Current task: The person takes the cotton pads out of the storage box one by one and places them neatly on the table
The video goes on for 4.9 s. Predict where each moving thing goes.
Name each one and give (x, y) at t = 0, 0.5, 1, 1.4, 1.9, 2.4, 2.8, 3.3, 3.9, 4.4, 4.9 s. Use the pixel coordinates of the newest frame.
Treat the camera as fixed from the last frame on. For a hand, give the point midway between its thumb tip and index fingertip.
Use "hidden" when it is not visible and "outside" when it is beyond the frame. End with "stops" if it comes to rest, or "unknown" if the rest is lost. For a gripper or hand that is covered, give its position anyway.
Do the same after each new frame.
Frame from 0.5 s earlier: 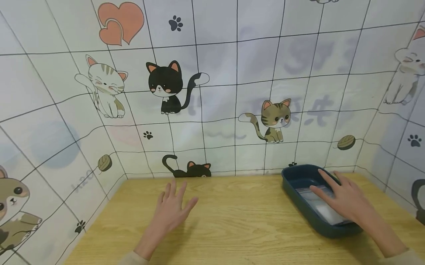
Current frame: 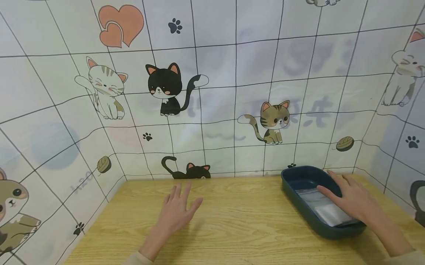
dark blue plastic storage box: (322, 202) (322, 202) (322, 202) (323, 203) (319, 204) (315, 205) (309, 206) (304, 206) (299, 205) (297, 206) (296, 205)
right hand: (327, 179) (336, 180) (343, 182) (346, 184) (344, 186) (338, 188) (332, 191) (328, 192) (323, 194) stops

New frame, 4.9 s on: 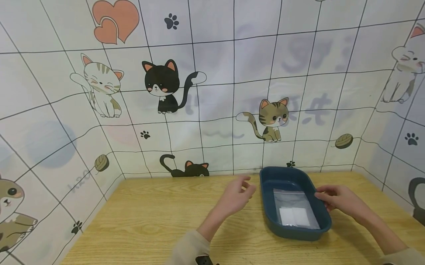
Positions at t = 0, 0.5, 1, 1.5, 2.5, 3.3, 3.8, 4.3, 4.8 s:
left hand: (256, 182) (267, 186) (275, 189) (286, 193) (294, 201) (286, 196) (287, 202) (291, 205) (292, 200)

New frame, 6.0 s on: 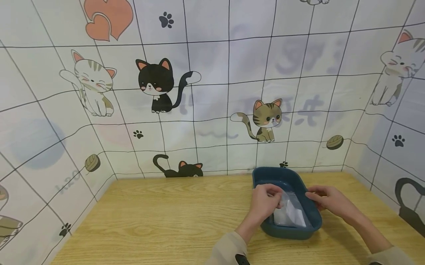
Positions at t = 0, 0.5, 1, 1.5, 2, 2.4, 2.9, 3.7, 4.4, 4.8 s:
cotton pad in clear zip bag: (289, 205) (286, 202) (282, 198) (276, 193) (266, 187) (263, 184) (254, 179) (240, 175) (237, 184) (237, 188)
left hand: (285, 195) (282, 190) (279, 187) (274, 183) (264, 177) (258, 173) (249, 168) (237, 165) (235, 173) (236, 177)

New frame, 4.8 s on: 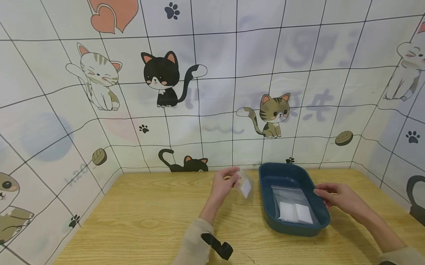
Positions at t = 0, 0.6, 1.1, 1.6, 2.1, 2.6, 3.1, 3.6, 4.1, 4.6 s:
cotton pad in clear zip bag: (243, 184) (243, 189) (243, 191) (242, 191) (242, 191) (241, 191) (241, 191) (245, 194) stops
left hand: (242, 173) (239, 180) (237, 183) (233, 186) (232, 189) (231, 189) (230, 187) (228, 182) (232, 178) (239, 176)

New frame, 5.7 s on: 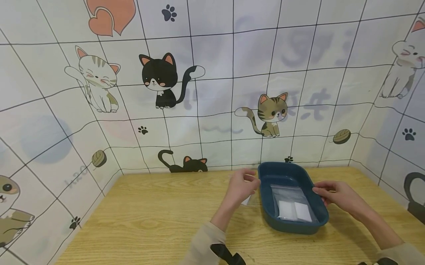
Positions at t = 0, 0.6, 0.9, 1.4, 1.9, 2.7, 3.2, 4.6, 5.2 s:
left hand: (261, 178) (271, 184) (274, 184) (280, 188) (282, 189) (287, 196) (285, 196) (292, 195) (293, 195)

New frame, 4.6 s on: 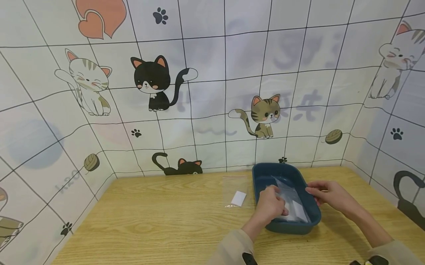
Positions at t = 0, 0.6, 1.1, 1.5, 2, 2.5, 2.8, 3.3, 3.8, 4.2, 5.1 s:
cotton pad in clear zip bag: (292, 201) (292, 200) (291, 199) (290, 196) (286, 192) (277, 189) (272, 187) (264, 184) (255, 181) (247, 178) (227, 177)
left hand: (285, 195) (286, 195) (287, 193) (286, 189) (282, 186) (274, 182) (269, 180) (260, 176) (250, 173) (243, 169) (223, 170)

